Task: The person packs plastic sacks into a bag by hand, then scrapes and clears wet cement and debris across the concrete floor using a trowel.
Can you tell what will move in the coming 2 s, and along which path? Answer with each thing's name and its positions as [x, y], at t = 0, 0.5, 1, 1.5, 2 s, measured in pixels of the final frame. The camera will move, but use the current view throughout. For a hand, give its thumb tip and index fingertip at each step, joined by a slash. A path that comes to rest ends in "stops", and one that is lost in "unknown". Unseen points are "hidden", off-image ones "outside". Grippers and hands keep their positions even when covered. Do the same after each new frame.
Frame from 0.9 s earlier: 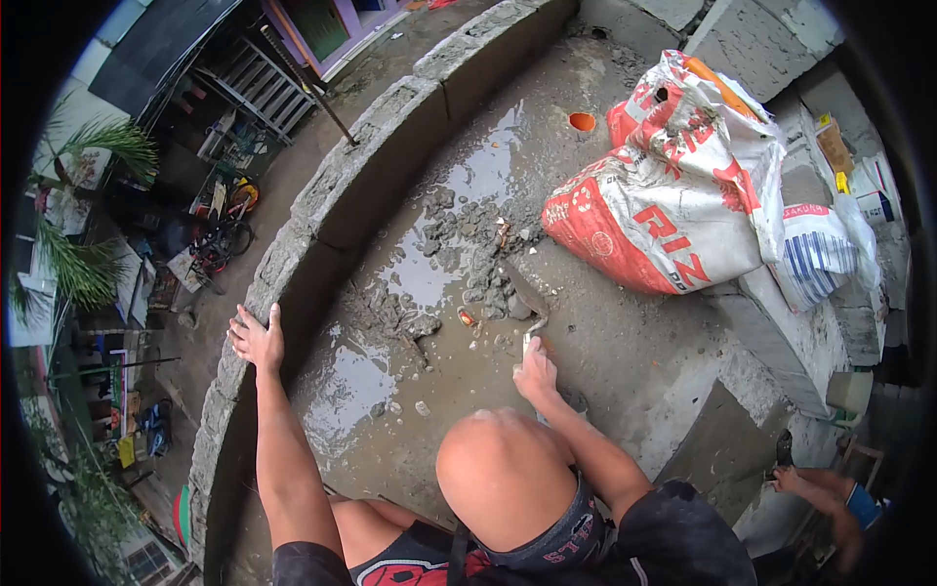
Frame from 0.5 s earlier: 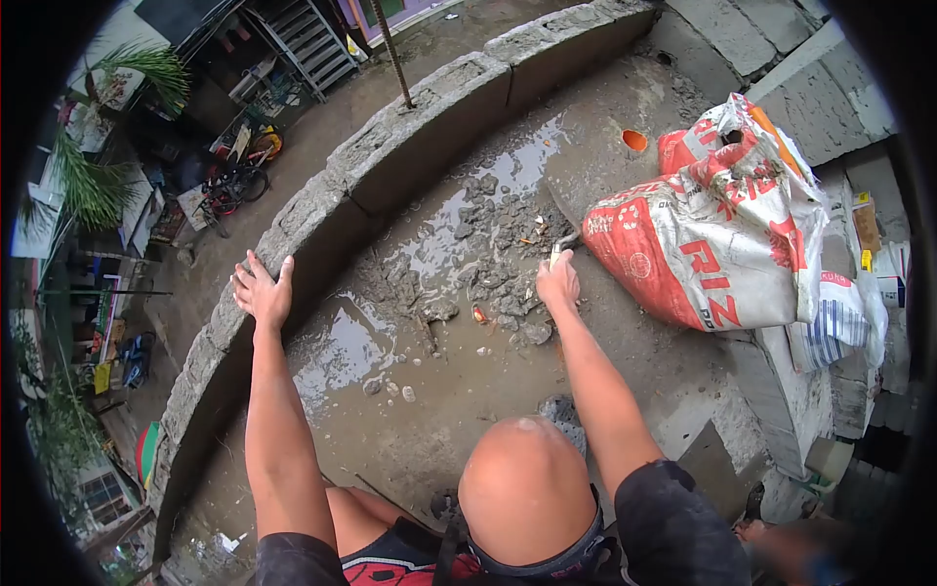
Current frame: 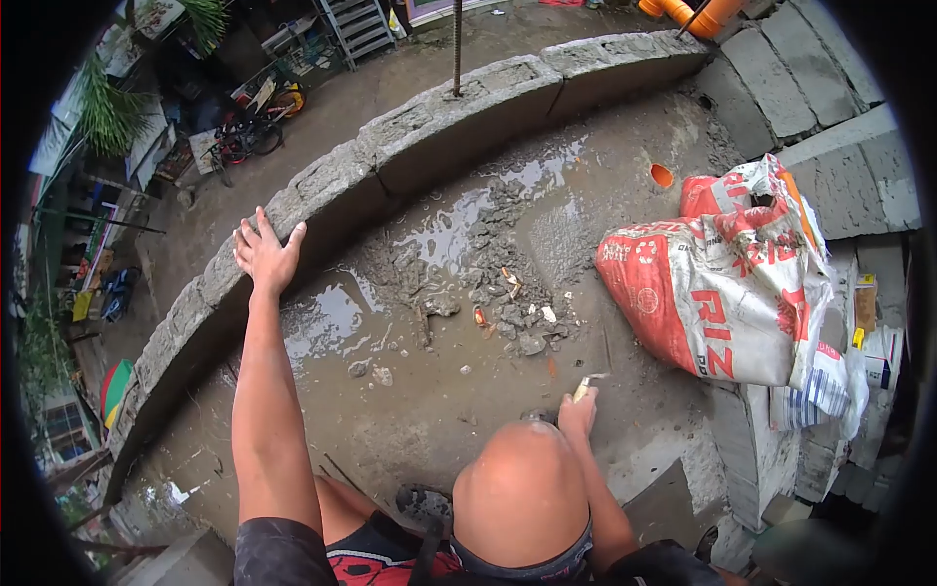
metal trowel with pale handle: [602, 363] [566, 336] [587, 230] [564, 289] [550, 284]
right hand: [567, 391]/[586, 385] [539, 373]/[560, 366] [561, 261]/[586, 267] [548, 334]/[553, 346] [530, 336]/[550, 326]

